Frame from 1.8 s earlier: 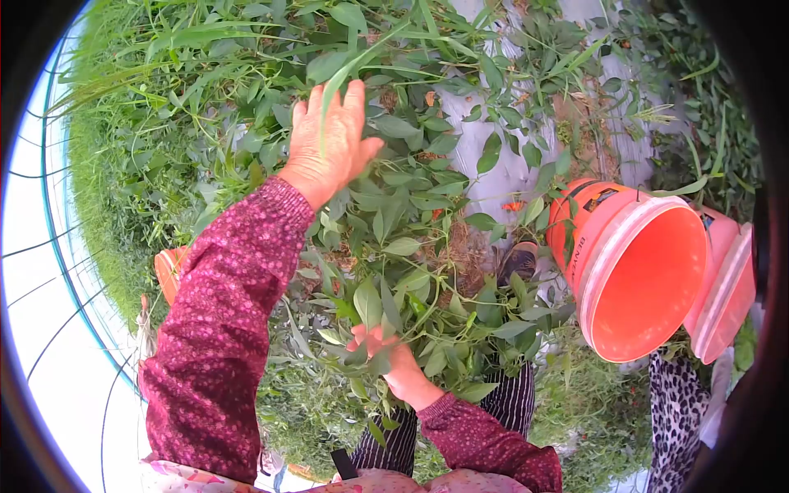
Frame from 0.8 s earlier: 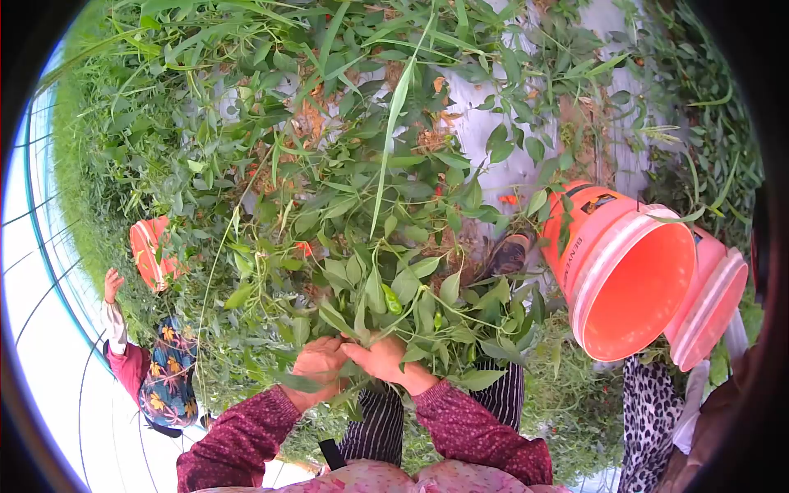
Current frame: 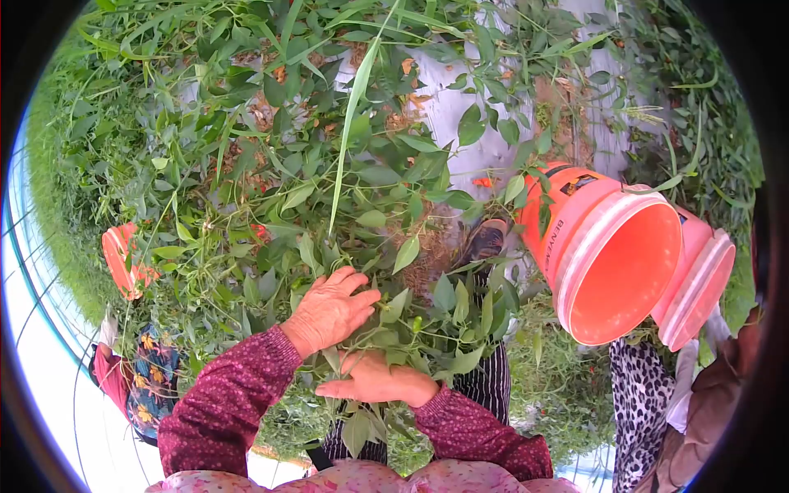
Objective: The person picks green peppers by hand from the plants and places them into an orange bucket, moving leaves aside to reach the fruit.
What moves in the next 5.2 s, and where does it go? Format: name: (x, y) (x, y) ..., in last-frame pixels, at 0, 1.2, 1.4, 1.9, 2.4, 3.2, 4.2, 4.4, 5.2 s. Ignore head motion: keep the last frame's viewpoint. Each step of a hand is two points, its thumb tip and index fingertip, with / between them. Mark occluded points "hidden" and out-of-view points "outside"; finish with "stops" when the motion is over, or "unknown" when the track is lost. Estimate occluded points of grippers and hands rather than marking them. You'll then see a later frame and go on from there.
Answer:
bunch of green peppers: hidden hidden hidden hidden hidden (366, 212) (333, 249) (346, 285) (382, 307)
left hand: (366, 317)/(375, 297) (336, 250)/(346, 238) (358, 211)/(361, 206) (362, 213)/(361, 211) (389, 237)/(373, 234) (330, 243)/(336, 229) (331, 275)/(329, 250) (340, 300)/(338, 275) (376, 318)/(377, 292)
right hand: (323, 386)/(342, 370) (363, 298)/(349, 298) (361, 298)/(346, 298) (362, 294)/(348, 295) (364, 293)/(351, 294) (377, 283)/(376, 270) (352, 288)/(349, 288) (346, 299)/(345, 288) (358, 306)/(356, 291)

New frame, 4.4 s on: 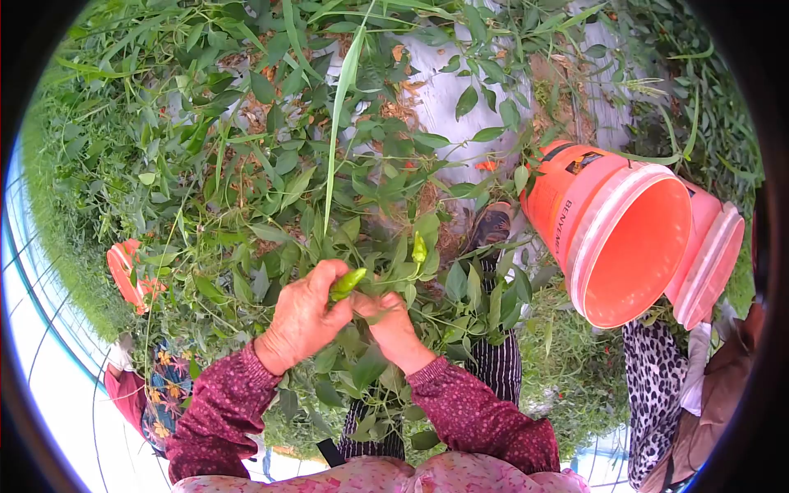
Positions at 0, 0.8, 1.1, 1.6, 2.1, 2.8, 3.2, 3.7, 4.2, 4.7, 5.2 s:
bunch of green peppers: (348, 283) (386, 305) (341, 276) (365, 302) (336, 223) (323, 225) (318, 225) (329, 235) (330, 243) (302, 232) (312, 206)
left hand: (343, 299)/(339, 274) (381, 316)/(379, 290) (351, 289)/(342, 267) (363, 310)/(366, 288) (361, 233)/(348, 234) (331, 196)/(333, 180) (330, 232)/(333, 223) (336, 240)/(341, 227) (334, 247)/(339, 238) (312, 232)/(301, 208) (322, 221)/(318, 208)
right hand: (351, 297)/(349, 286) (363, 303)/(361, 288) (362, 291)/(350, 279) (357, 300)/(358, 290) (351, 286)/(349, 293) (361, 284)/(358, 293) (376, 308)/(387, 289) (359, 228)/(364, 235) (340, 216)/(349, 206) (328, 225)/(329, 207) (333, 229)/(341, 214)

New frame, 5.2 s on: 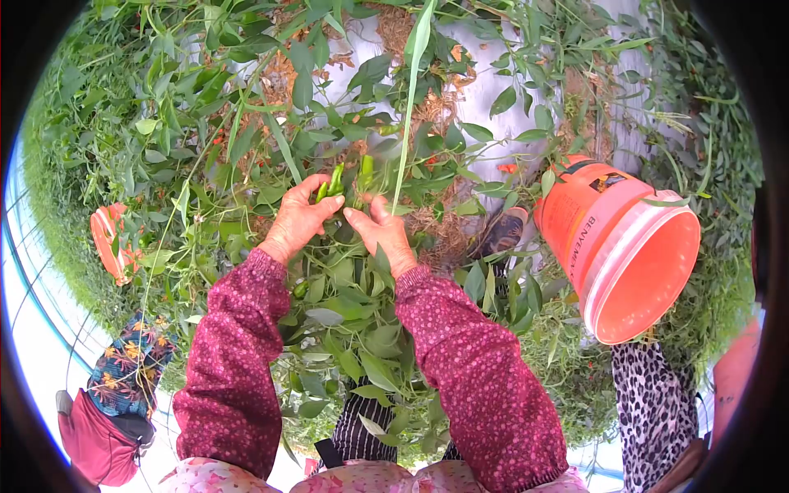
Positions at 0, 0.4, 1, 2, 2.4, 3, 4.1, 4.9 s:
bunch of green peppers: (329, 186) (339, 194) (315, 192) (358, 244) (452, 206) hidden hidden hidden
left hand: (340, 204)/(336, 188) (349, 206)/(343, 192) (334, 199)/(334, 201) (375, 243)/(370, 223) (479, 233)/(479, 197) (584, 228)/(585, 220) (316, 121)/(318, 105) (358, 320)/(357, 302)
right hand: (348, 214)/(357, 198) (349, 213)/(351, 205) (356, 233)/(348, 215) (372, 221)/(371, 210) (383, 250)/(388, 229) (375, 311)/(380, 270) (369, 325)/(373, 280) (371, 280)/(372, 267)

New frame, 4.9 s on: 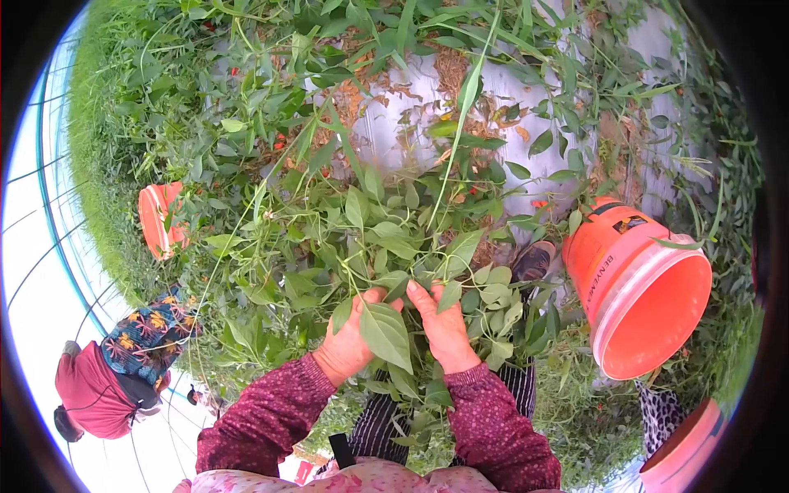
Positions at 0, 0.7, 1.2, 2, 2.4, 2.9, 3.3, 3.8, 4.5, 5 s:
orange plastic bucket: (637, 287) (637, 287) (637, 287) (637, 287) (637, 287) (637, 287) (651, 278) (712, 104) (662, 6) outside
small green pepper: hidden (336, 321) (292, 306) (583, 295) hidden hidden hidden hidden hidden hidden
left hand: (395, 317)/(396, 303) (351, 329)/(346, 308) (313, 313)/(303, 296) (604, 329)/(585, 293) (713, 312)/(707, 296) (539, 158)/(534, 150) (509, 105)/(506, 97) (508, 73)/(507, 44) (414, 97)/(423, 88) (411, 106)/(421, 92)
right hand: (411, 285)/(412, 276) (394, 300)/(412, 290) (336, 298)/(319, 273) (609, 336)/(605, 322) (518, 297)/(505, 275) (623, 359)/(595, 346) (625, 325)/(618, 308) (722, 193)/(708, 175) unknown

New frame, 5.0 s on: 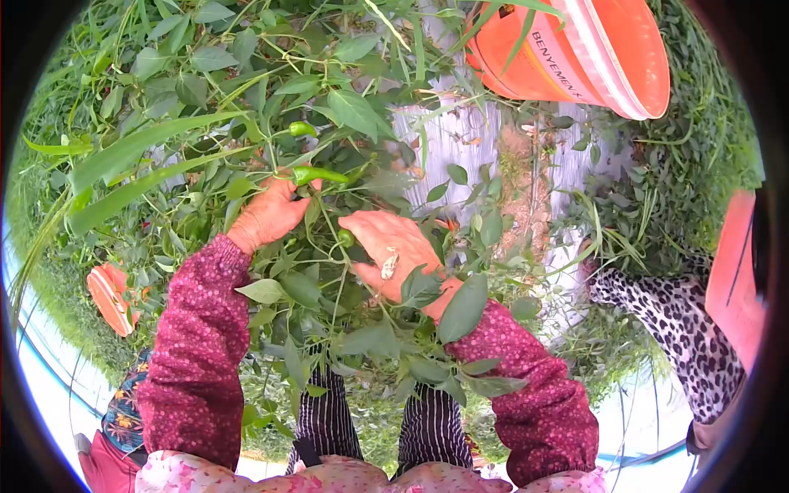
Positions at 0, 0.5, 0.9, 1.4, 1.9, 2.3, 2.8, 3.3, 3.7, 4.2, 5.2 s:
bunch of green peppers: (320, 176) (320, 176) (385, 239) (325, 223) (300, 218) (309, 250) (367, 294) (364, 304) (360, 332) (359, 345) hidden
left hand: (313, 207)/(319, 189) (305, 213)/(316, 197) (307, 214)/(316, 204) (311, 218)/(318, 213) (322, 215)/(322, 199) (313, 208)/(316, 196) (317, 208)/(332, 180) (365, 278)/(368, 265) (355, 287)/(349, 292) (332, 241)/(327, 232) (464, 390)/(468, 376)
right hand: (366, 259)/(354, 222) (371, 316)/(372, 303) (369, 248)/(366, 221) (331, 254)/(344, 240) (288, 233)/(302, 193) (277, 263)/(300, 240) (349, 298)/(356, 269) (348, 296)/(348, 268) (345, 319)/(338, 305) (342, 342)/(330, 318) (348, 381)/(332, 349)

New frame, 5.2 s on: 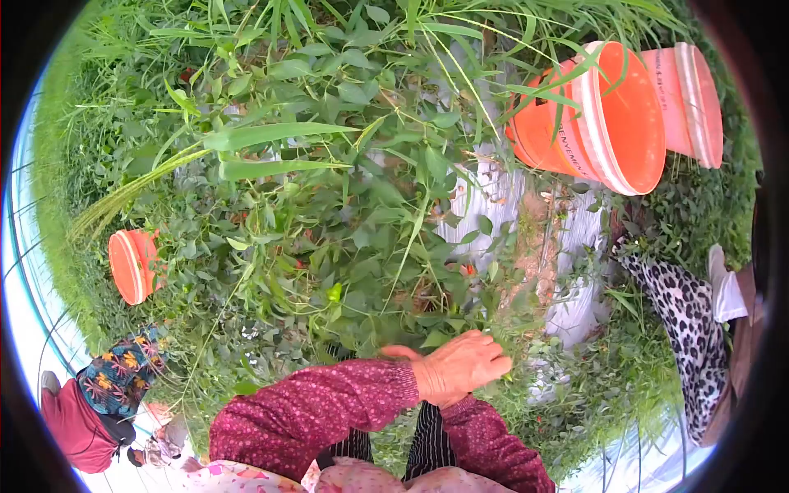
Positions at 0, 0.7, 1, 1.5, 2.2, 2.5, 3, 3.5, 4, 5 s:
bunch of green peppers: hidden hidden (278, 307) (274, 311) (273, 313) (275, 326) (272, 325) (267, 324) (264, 318) (274, 319)
left hand: (491, 381)/(497, 368) (302, 338)/(292, 300) (211, 305)/(206, 279) (236, 284)/(235, 273) (174, 248)/(181, 243) (192, 288)/(189, 276) (224, 301)/(227, 281) (202, 263)/(199, 253) (195, 277)/(191, 269) (199, 255)/(203, 251)
right hand: (394, 373)/(382, 347) (330, 305)/(322, 282) (270, 282)/(272, 265) (277, 299)/(267, 283) (275, 302)/(268, 286) (275, 313)/(267, 296) (270, 313)/(265, 296) (265, 312)/(261, 297) (263, 306)/(259, 292) (272, 305)/(270, 293)

